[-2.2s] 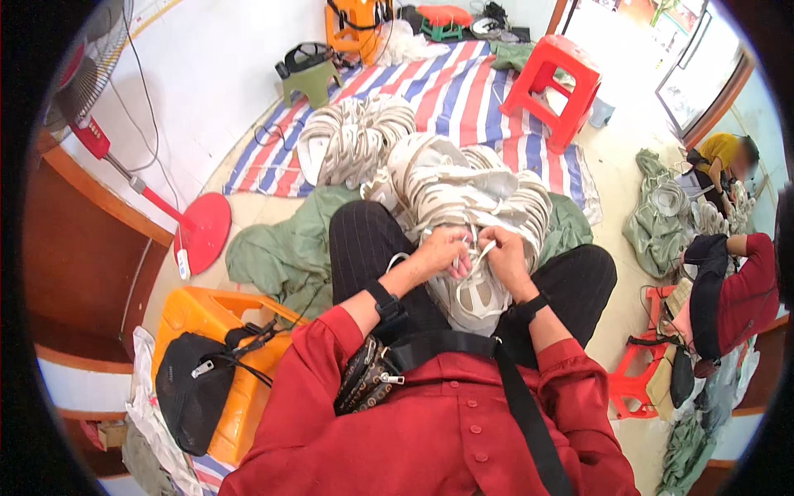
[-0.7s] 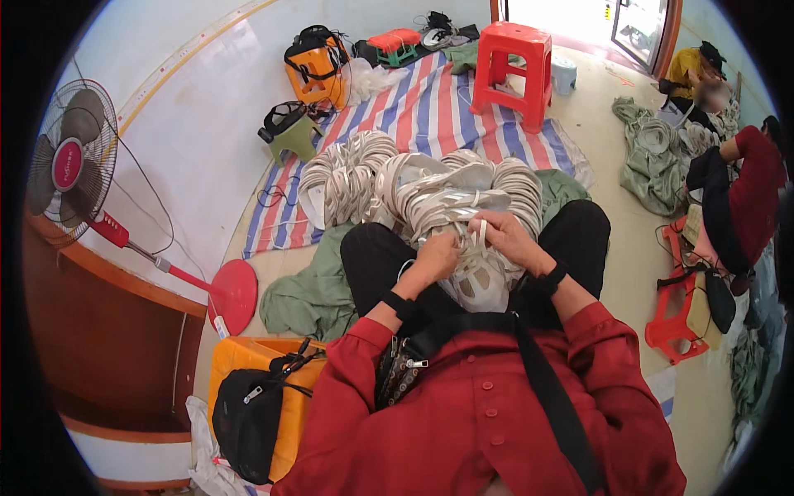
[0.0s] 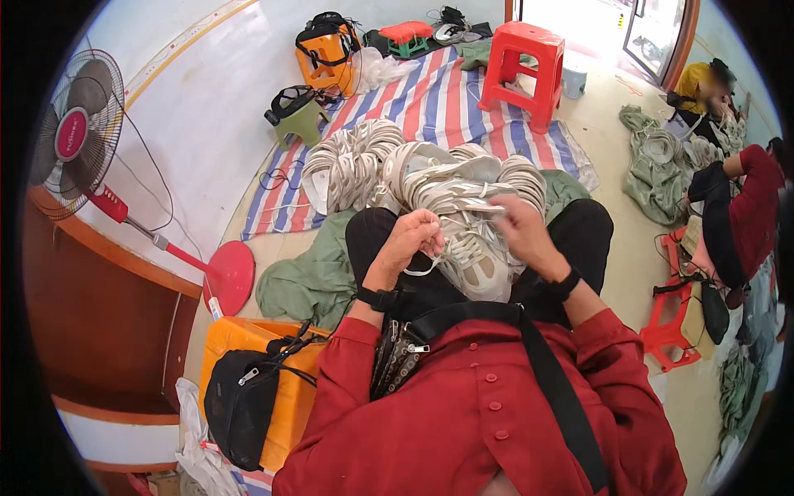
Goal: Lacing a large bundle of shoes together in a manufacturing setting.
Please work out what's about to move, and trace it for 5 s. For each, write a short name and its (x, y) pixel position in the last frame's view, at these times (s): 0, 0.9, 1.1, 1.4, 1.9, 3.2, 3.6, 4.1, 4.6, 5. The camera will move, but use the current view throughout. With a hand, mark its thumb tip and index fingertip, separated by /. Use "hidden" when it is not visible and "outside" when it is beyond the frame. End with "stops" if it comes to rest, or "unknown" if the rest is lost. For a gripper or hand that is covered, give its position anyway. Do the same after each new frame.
left hand: (436, 223)/(439, 226) (451, 244)/(458, 256) (479, 310)/(485, 315) (540, 273)/(563, 271) (416, 230)/(418, 220) (440, 239)/(441, 234) (441, 238)/(439, 233) (441, 244)/(442, 244) (442, 246)/(441, 248) (444, 252)/(441, 259)
right hand: (500, 220)/(494, 203) (494, 188)/(474, 207) (418, 170)/(410, 199) (365, 246)/(354, 257) (501, 235)/(495, 228) (501, 240)/(504, 244) (496, 237)/(499, 240) (489, 234)/(482, 224) (497, 235)/(496, 230) (485, 219)/(492, 219)

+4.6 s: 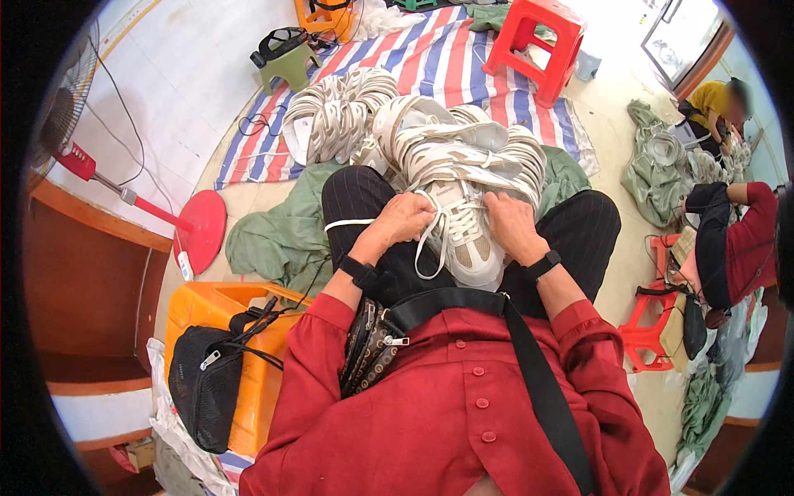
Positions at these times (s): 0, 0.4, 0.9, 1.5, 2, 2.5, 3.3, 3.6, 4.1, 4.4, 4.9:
left hand: (432, 217)/(430, 217) (434, 224)/(430, 232) (424, 206)/(425, 218) (356, 163)/(361, 169) (438, 225)/(431, 218) (425, 207)/(427, 198) (437, 215)/(432, 211) (438, 229)/(429, 228) (437, 206)/(436, 197) (443, 212)/(444, 204) (439, 219)/(440, 206)
right hand: (494, 211)/(494, 205) (485, 192)/(492, 193) (477, 201)/(485, 205) (476, 205)/(481, 204) (466, 221)/(458, 211) (502, 190)/(503, 187) (606, 158)/(606, 159) (605, 160)/(604, 161) (605, 164)/(605, 165) (614, 164)/(611, 164) (691, 147)/(681, 136)

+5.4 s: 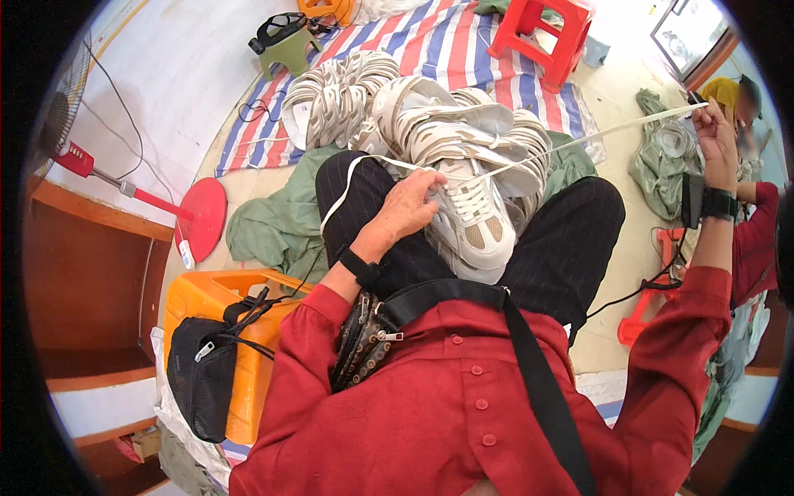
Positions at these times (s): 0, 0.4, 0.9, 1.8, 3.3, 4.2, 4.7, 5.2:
left hand: (434, 203)/(443, 181) (429, 201)/(439, 185) (414, 182)/(413, 166) (439, 179)/(441, 172) (323, 171)/(321, 174) (329, 238)/(327, 241) (301, 211)/(306, 209) (382, 162)/(388, 157)
right hand: (707, 100)/(707, 104) (671, 87)/(668, 84) (565, 131)/(563, 123) (508, 171)/(505, 166) (658, 155)/(657, 151) (621, 201)/(612, 188) (492, 171)/(491, 171) (488, 168)/(492, 165)

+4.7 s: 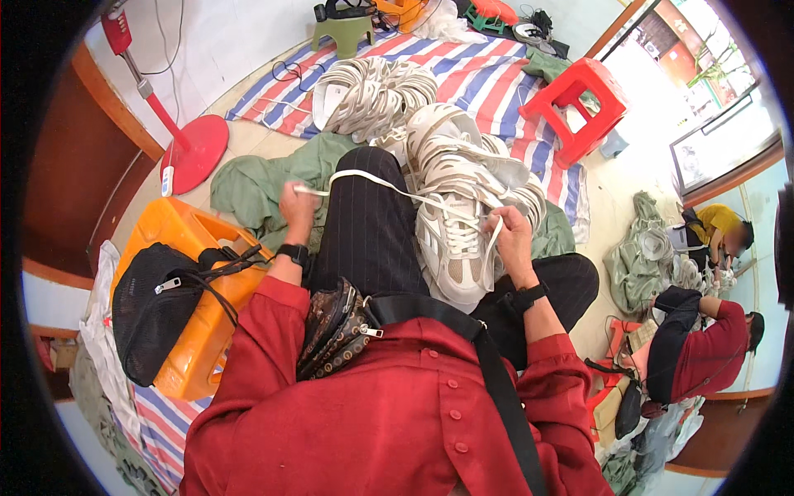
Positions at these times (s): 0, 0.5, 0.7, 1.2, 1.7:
left hand: (305, 184)/(309, 185) (408, 173)/(415, 171) (422, 185)/(428, 186) (431, 201)/(437, 200) (430, 211)/(435, 214)

